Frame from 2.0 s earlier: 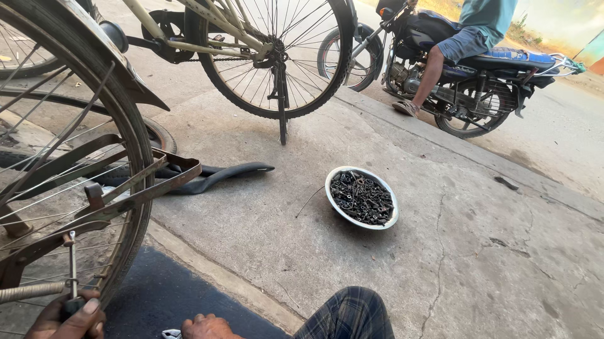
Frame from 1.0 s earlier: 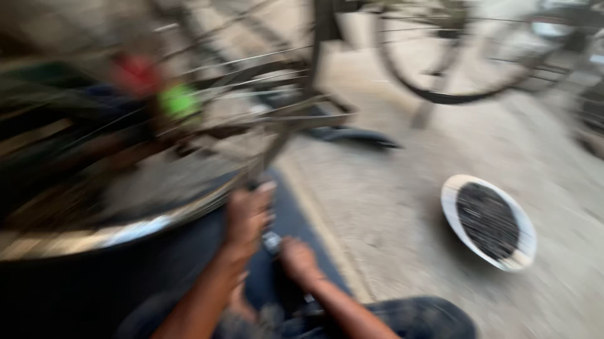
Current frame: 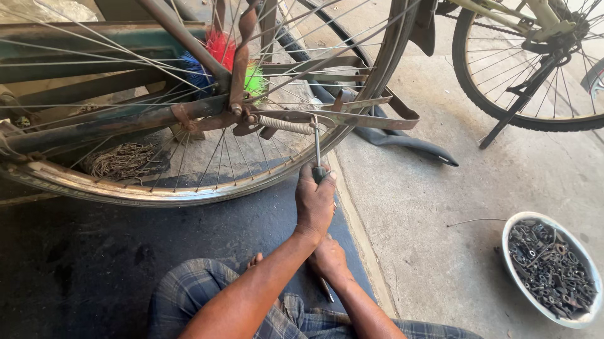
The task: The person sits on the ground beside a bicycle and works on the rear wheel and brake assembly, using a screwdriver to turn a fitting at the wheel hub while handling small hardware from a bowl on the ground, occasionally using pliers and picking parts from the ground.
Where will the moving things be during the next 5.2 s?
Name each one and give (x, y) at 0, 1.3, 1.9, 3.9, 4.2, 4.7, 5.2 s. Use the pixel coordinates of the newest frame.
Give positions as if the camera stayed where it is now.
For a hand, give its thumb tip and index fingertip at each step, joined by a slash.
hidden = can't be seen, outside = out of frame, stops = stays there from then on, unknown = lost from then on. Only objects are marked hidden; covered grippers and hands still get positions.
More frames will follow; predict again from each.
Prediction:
green-handled screwdriver: (318, 168) (273, 163) (260, 153) (257, 164) (257, 176) (270, 181) (262, 174)
steel pliers: (319, 271) (314, 250) hidden (320, 243) (323, 257) stops
left hand: (332, 174)/(328, 169) (268, 176)/(278, 162) (270, 162)/(275, 146) (257, 165)/(265, 151) (259, 167)/(273, 157) (281, 164)/(296, 156) (273, 163)/(279, 152)

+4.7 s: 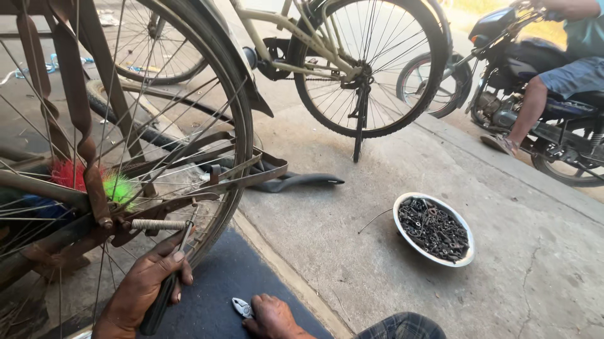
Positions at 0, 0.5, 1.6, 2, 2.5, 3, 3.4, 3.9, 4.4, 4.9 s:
green-handled screwdriver: (174, 270) (166, 267) (161, 244) (170, 243) (176, 249) (206, 258) (215, 258) (228, 256) (243, 253) (262, 249)
metal coil spring: (159, 224) (159, 224) (159, 224) (159, 224) (159, 224) (190, 235) (232, 255) (233, 260) (234, 268) (239, 249)
left hand: (178, 249)/(194, 235) (173, 251)/(178, 238) (165, 250)/(162, 232) (172, 248)/(170, 235) (183, 250)/(182, 237) (157, 233)/(164, 230) (189, 243)/(198, 239) (212, 257)/(224, 256) (231, 259)/(242, 251) (223, 258)/(226, 249)
right hand: (245, 325)/(257, 310) (244, 325)/(256, 311) (246, 325)/(256, 316) (226, 304)/(235, 295) (178, 270)/(174, 265) (197, 256)/(186, 260) (205, 271)/(206, 264) (214, 290)/(211, 287) (226, 283)/(226, 298) (254, 261)/(247, 264)

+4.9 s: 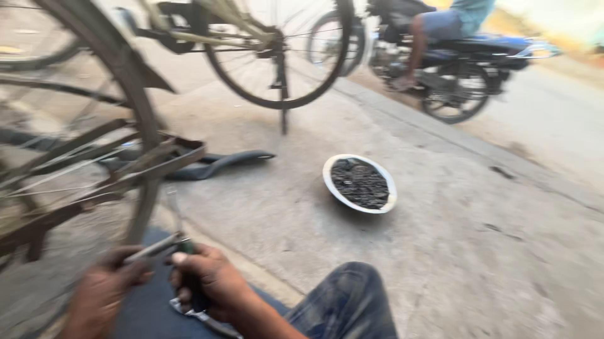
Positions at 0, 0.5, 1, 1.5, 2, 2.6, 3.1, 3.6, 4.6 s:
green-handled screwdriver: (184, 243) (189, 243) (155, 269) (149, 280) (148, 279) (134, 280) (102, 272) (121, 281) hidden
metal coil spring: (149, 250) (140, 247) (69, 251) (5, 277) (9, 269) (3, 246) (7, 241) (8, 237) (10, 267)
left hand: (146, 262)/(149, 252) (147, 244)/(144, 232) (84, 236)/(81, 234) (36, 238)/(36, 229) (35, 232)/(41, 231) (25, 233)/(42, 230) (25, 230)/(44, 226) (25, 237)/(33, 232) outside
right hand: (177, 257)/(170, 263) (193, 253)/(188, 253) (167, 276)/(159, 277) (161, 285)/(155, 287) (159, 286)/(153, 286) (145, 286)/(138, 288) (115, 273)/(105, 280) (129, 291)/(127, 293) outside/(200, 334)

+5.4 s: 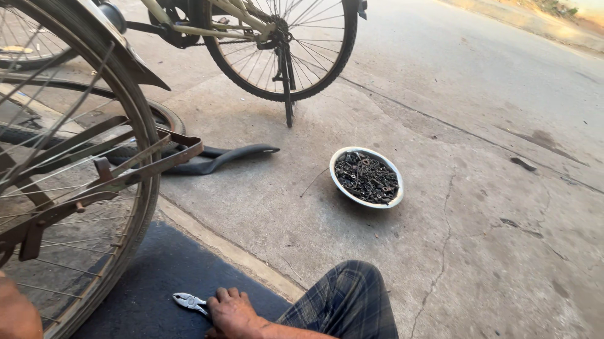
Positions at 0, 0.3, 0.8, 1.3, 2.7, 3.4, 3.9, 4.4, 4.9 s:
metal coil spring: hidden hidden hidden (98, 260) (190, 237) outside (202, 310) (195, 276) (188, 239)
steel pliers: (204, 307) (205, 307) (215, 303) (221, 274) (210, 246) (206, 247) (273, 220) (264, 224) (230, 253)
left hand: (30, 262)/(23, 262) (30, 261)/(25, 259) (7, 257)/(17, 247) (95, 238)/(92, 232) (182, 248)/(178, 242) (205, 248)/(203, 241) (238, 319)/(240, 316) (236, 333)/(236, 326) (203, 243)/(197, 235)
right hand: (210, 337)/(213, 305) (213, 325)/(216, 302) (221, 319)/(230, 299) (231, 273)/(214, 276) (215, 299)/(208, 258) (216, 284)/(217, 273) (275, 221)/(267, 212) (264, 234)/(262, 218) (229, 267)/(223, 253)

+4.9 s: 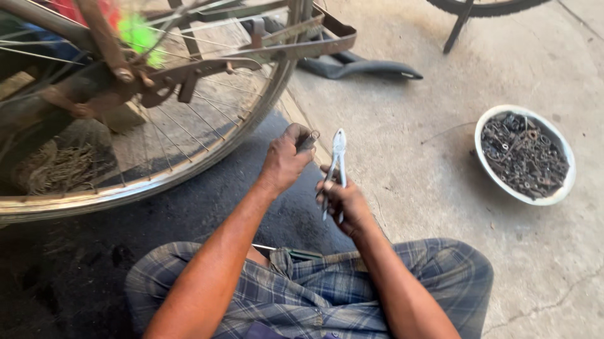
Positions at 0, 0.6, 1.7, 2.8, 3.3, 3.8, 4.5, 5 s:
metal coil spring: (308, 142) (312, 151) (301, 159) (318, 165) (298, 172) (278, 179) (259, 166) hidden
steel pliers: (336, 171) (329, 166) (328, 164) (331, 172) (318, 169) (326, 200) (331, 212) (331, 212)
left hand: (314, 150)/(310, 139) (318, 160)/(316, 144) (330, 161)/(316, 150) (334, 165)/(321, 170) (314, 164)/(306, 166) (291, 178)/(285, 167) (271, 160)/(264, 143) (250, 101)/(251, 86)
right hand: (327, 183)/(324, 166) (318, 188)/(326, 174) (333, 174)/(343, 167) (330, 180)/(341, 182) (329, 175)/(333, 167) (322, 214)/(321, 200) (303, 244)/(304, 235) (303, 252)/(303, 238)

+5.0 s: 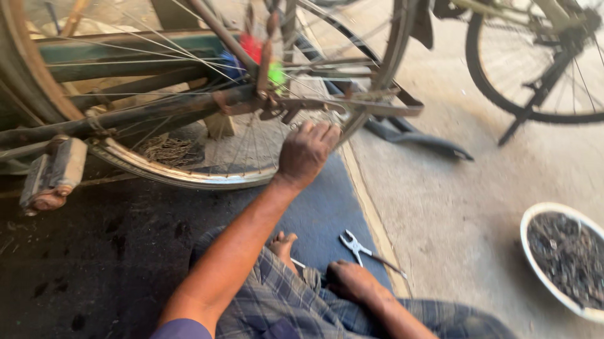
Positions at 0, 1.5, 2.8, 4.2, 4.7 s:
green-handled screwdriver: (313, 271) (317, 263) (296, 145) (300, 143) (315, 147)
metal coil spring: hidden (289, 107) (297, 118) stops
left hand: (330, 140)/(335, 129) (305, 119)/(309, 110) (303, 133)/(306, 115) (299, 145)/(306, 154) (306, 156)/(323, 161)
right hand: (328, 289)/(332, 275) (328, 280)/(332, 270) (284, 169)/(283, 164) (290, 153)/(289, 154) (304, 162)/(311, 158)

